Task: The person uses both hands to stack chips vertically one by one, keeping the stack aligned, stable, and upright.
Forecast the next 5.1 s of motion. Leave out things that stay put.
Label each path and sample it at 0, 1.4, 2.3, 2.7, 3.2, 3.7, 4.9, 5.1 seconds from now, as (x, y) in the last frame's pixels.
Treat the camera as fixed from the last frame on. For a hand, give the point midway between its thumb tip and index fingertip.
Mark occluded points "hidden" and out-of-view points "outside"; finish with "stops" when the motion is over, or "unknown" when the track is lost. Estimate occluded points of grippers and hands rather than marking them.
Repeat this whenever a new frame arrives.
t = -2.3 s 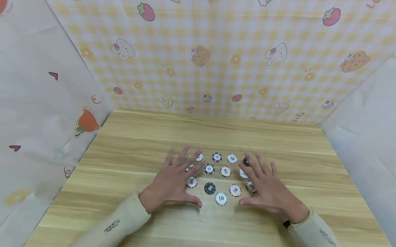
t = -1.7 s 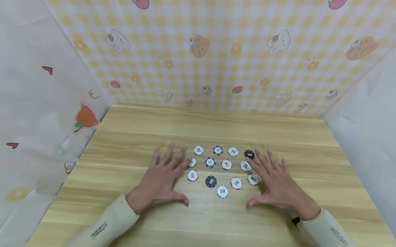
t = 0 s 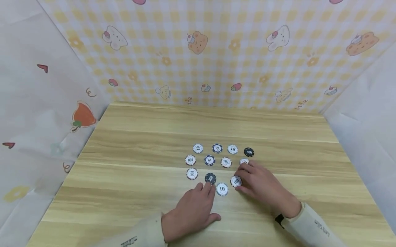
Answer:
white 100 poker chip with red marks: (236, 181) (228, 186) (223, 188) stops
left hand: (215, 205) (214, 206) (215, 206) (215, 206) (215, 205) (213, 195) (209, 182) (208, 181)
right hand: (234, 184) (226, 188) (221, 190) (221, 190) (220, 191) (222, 190) stops

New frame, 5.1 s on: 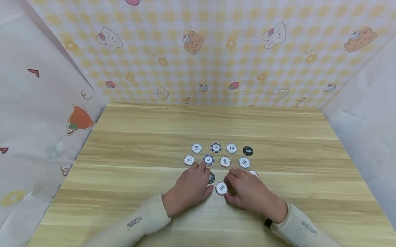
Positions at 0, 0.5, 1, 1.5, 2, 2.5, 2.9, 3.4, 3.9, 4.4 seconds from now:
black 100 poker chip: (212, 178) (212, 178) (213, 178) (213, 179) (213, 179) (213, 179) (215, 181) (217, 184) (221, 186) (223, 188)
left hand: (207, 181) (206, 179) (205, 179) (204, 179) (204, 180) (204, 180) (206, 183) (210, 184) (214, 187) (216, 188)

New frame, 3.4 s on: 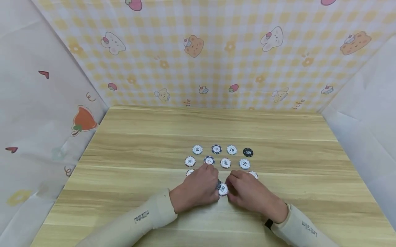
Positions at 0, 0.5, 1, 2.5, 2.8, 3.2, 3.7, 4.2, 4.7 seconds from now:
left hand: (211, 185) (215, 188) (217, 190) (215, 191) (212, 192) stops
right hand: (226, 192) (227, 191) (227, 192) (227, 192) (227, 192) (231, 191) (245, 181) (251, 180) (251, 181)

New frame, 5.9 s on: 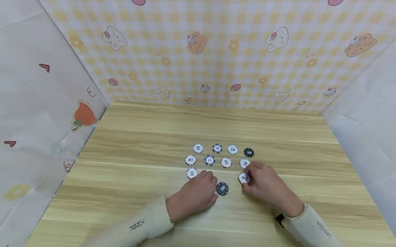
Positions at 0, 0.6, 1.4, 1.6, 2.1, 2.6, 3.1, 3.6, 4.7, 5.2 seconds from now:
white 100 poker chip with red marks: (244, 178) (239, 179) (234, 181) (232, 182) (228, 186) (223, 187) stops
right hand: (243, 181) (239, 183) (233, 185) (232, 187) (226, 189) (222, 190) (222, 191) (222, 190) (243, 169) (244, 169)

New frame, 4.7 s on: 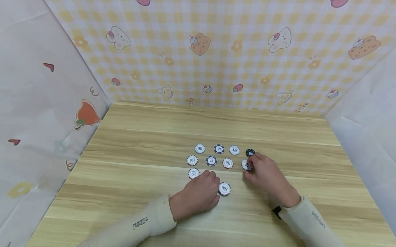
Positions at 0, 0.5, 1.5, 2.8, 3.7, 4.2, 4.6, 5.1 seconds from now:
white 10 poker chip: (247, 165) (247, 165) (247, 165) (237, 175) (230, 183) (227, 187) stops
right hand: (245, 170) (246, 169) (247, 168) (236, 178) (229, 185) (226, 189) stops

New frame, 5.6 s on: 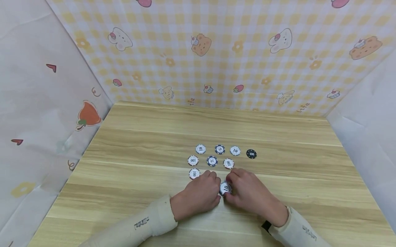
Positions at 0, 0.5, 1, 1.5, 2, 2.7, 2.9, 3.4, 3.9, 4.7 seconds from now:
white 100 poker chip with red marks: (229, 163) (229, 163) (229, 163) (229, 163) (229, 163) (229, 165) (230, 167) (231, 172) (231, 177) (227, 187)
right hand: (225, 190) (231, 179) (233, 171) (228, 168) (227, 166) (229, 168) (229, 170) (230, 175) (231, 180) (226, 191)

